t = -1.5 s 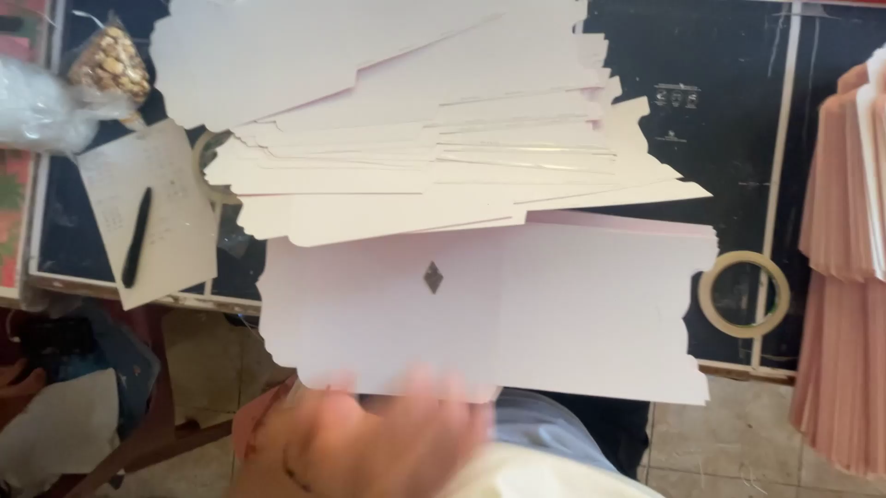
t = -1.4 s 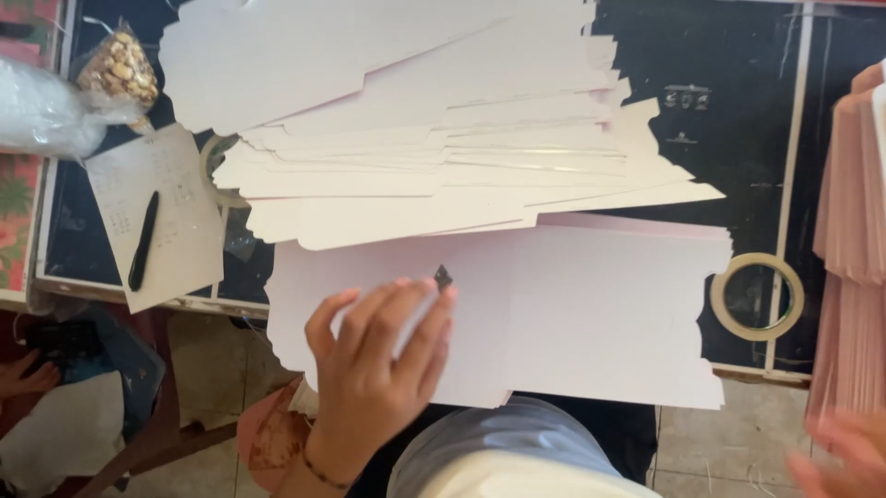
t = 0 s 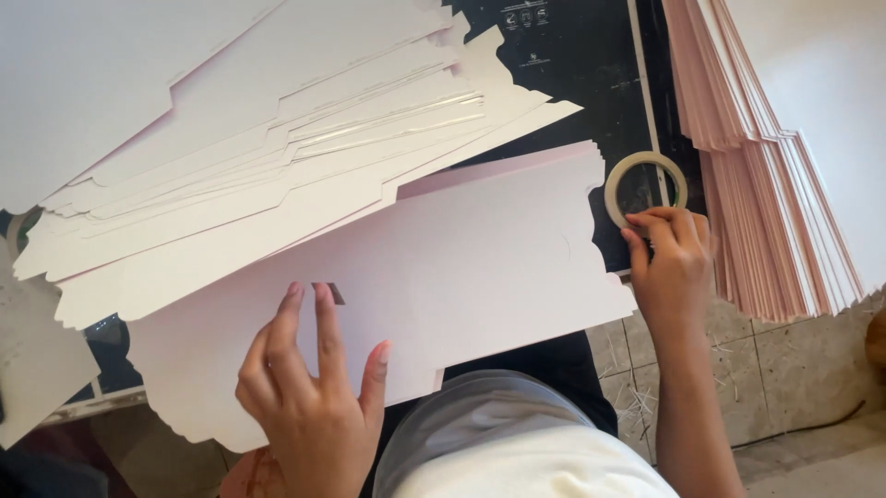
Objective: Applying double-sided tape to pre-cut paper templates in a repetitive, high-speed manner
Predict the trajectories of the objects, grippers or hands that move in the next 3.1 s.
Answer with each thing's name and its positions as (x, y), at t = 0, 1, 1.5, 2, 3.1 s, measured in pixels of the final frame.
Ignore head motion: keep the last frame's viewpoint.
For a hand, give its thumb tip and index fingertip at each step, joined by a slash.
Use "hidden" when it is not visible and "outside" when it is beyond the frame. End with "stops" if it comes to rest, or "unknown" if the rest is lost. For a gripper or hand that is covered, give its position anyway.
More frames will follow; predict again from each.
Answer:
roll of double-sided tape: (645, 194) (453, 347) (449, 412) (415, 440) (428, 406)
small metal blade piece: (332, 293) (368, 310) (385, 317) stops
left hand: (382, 343)/(327, 292) (424, 388)/(395, 322) (452, 396)/(445, 371) (396, 414)/(388, 400) (405, 368)/(404, 362)
right hand: (629, 228)/(634, 219) (527, 333)/(510, 338) (520, 405)/(513, 426) (452, 445)/(489, 439) (498, 399)/(457, 416)

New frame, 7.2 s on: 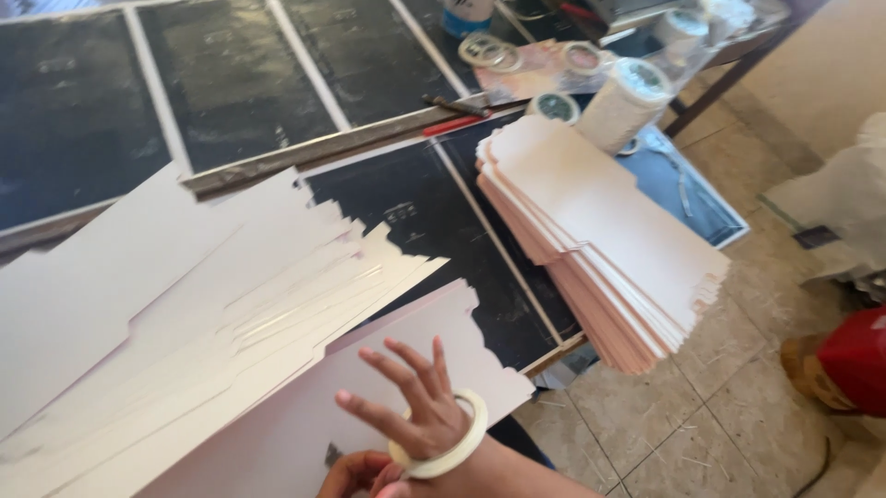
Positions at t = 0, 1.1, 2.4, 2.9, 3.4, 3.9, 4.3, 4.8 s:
roll of double-sided tape: (439, 434) (405, 431) (401, 430) (402, 431) (403, 436) (408, 432) (396, 437) (394, 454)
left hand: (395, 476)/(388, 476) (369, 478)/(367, 478) (301, 455)/(299, 451) (315, 452)/(304, 449) (320, 449)/(311, 451) (305, 461)/(308, 451) (306, 458)/(305, 457) (306, 461)/(305, 462)
right hand: outside/(341, 396) outside/(320, 415) (323, 445)/(335, 440) (327, 437)/(332, 432) (339, 447)/(339, 432) (338, 451)/(341, 430) (335, 434)/(325, 446) (347, 435)/(339, 459)

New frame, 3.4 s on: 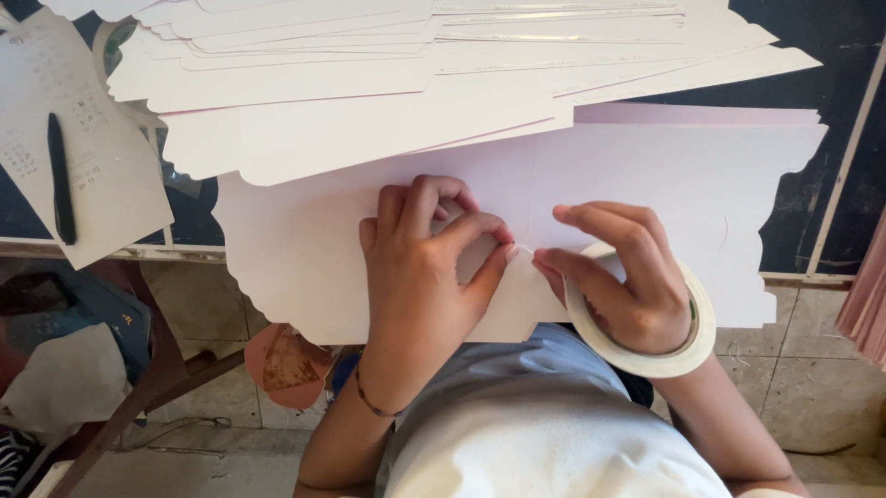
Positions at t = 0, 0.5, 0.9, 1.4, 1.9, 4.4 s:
roll of double-sided tape: (641, 310) (666, 320) (621, 298) (596, 307) (603, 300) hidden
small metal blade piece: (510, 247) (508, 249) (507, 257) (507, 258) (507, 258) (496, 258)
left hand: (509, 243)/(501, 241) (490, 248)/(500, 241) (493, 246)/(496, 246) (489, 247)/(492, 250) (491, 246)/(496, 251) (506, 336)/(454, 301)
right hand: (543, 263)/(550, 245) (544, 271)/(566, 252) (535, 239)/(522, 248) (544, 245)/(526, 268) (560, 236)/(530, 258) unknown

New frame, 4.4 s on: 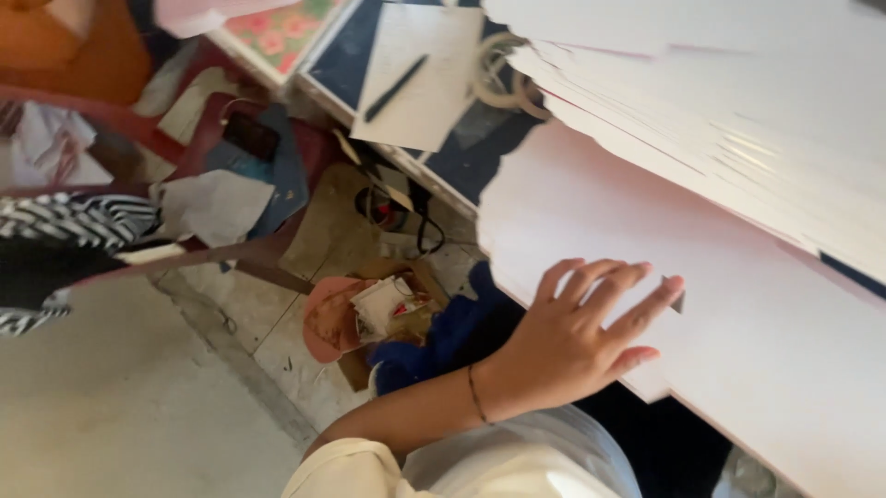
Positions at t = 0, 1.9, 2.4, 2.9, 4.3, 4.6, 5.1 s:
roll of double-sided tape: hidden hidden hidden hidden (785, 479) outside outside
small metal blade piece: (677, 300) hidden hidden hidden (727, 281) (732, 284) (726, 278)
pale pink paper template: (692, 304) (692, 304) (692, 304) (709, 322) (701, 285) stops
stack of pale pink paper templates: (692, 302) (692, 302) (677, 263) (700, 327) (706, 286) stops

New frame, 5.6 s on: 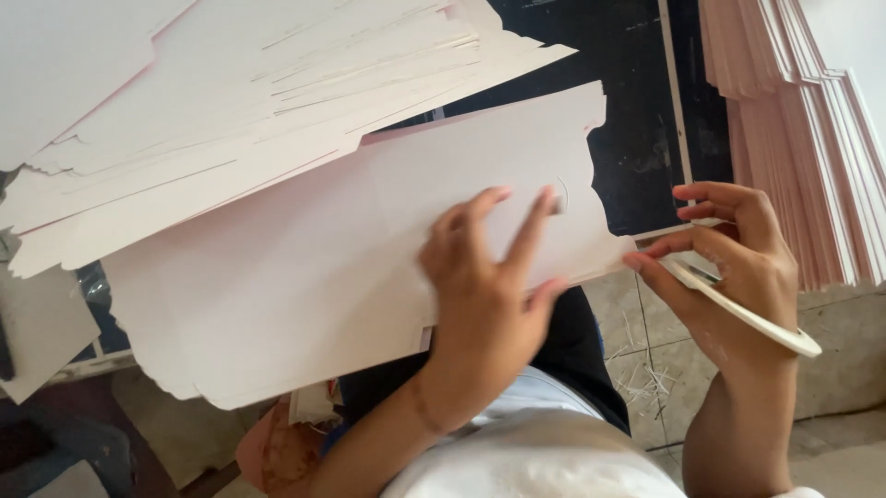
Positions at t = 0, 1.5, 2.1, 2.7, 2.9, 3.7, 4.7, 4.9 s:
roll of double-sided tape: (741, 307) (693, 303) (690, 305) (698, 307) (700, 308) (698, 312) stops
small metal blade piece: (555, 205) (522, 257) (501, 253) (518, 262) (523, 260) (563, 257) (569, 244) (576, 295)
pale pink paper template: (381, 242) (331, 229) (329, 221) (328, 228) stops
left hand: (562, 284)/(549, 197) (527, 255)/(519, 248) (521, 290)/(513, 249) (556, 304)/(543, 250) (540, 302)/(511, 252) (596, 315)/(558, 244) (588, 309)/(584, 241) (580, 334)/(576, 283)
right hand: (627, 258)/(648, 254) (603, 239)/(609, 238) (604, 238)/(609, 239) (607, 243)/(611, 239) (607, 243)/(612, 240) (607, 243)/(610, 244) stops

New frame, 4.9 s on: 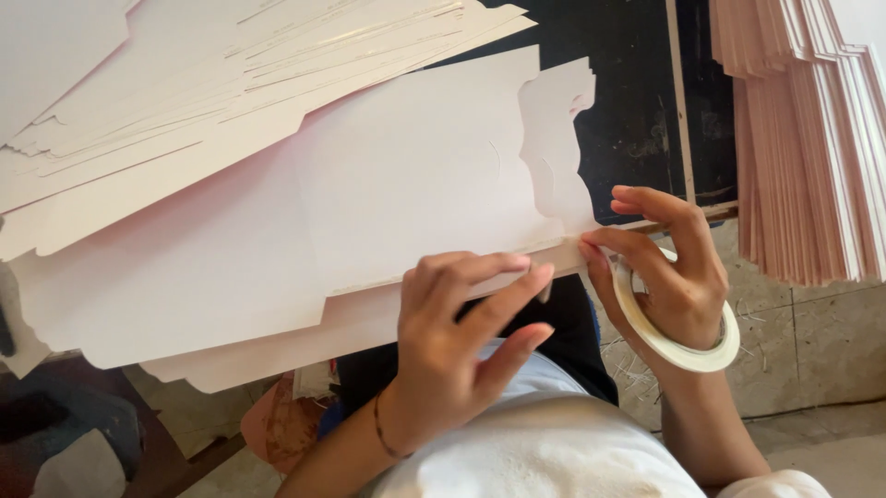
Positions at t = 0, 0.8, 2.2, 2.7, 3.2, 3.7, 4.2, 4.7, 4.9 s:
roll of double-sided tape: (676, 310) (670, 316) (543, 409) (541, 396) (535, 383) (534, 396) (526, 420) (516, 422) (544, 400)
small metal blade piece: (544, 288) (544, 237) (431, 349) (424, 363) (425, 370) (427, 377) (434, 359) (421, 352) (388, 338)
left hand: (546, 328)/(545, 274) (561, 291)/(560, 229) (426, 356)/(420, 337) (423, 360)/(414, 341) (388, 392)/(423, 381) (452, 392)/(422, 399) (422, 377)/(431, 354) (408, 357)/(408, 358) (381, 348)/(377, 339)
right hand: (587, 238)/(592, 240) (580, 240)/(585, 244) (454, 356)/(496, 340) (447, 365)/(511, 355) (445, 379)/(507, 345) (447, 380)/(510, 352) (453, 372)/(532, 396) (437, 372)/(507, 394) (472, 342)/(536, 356)

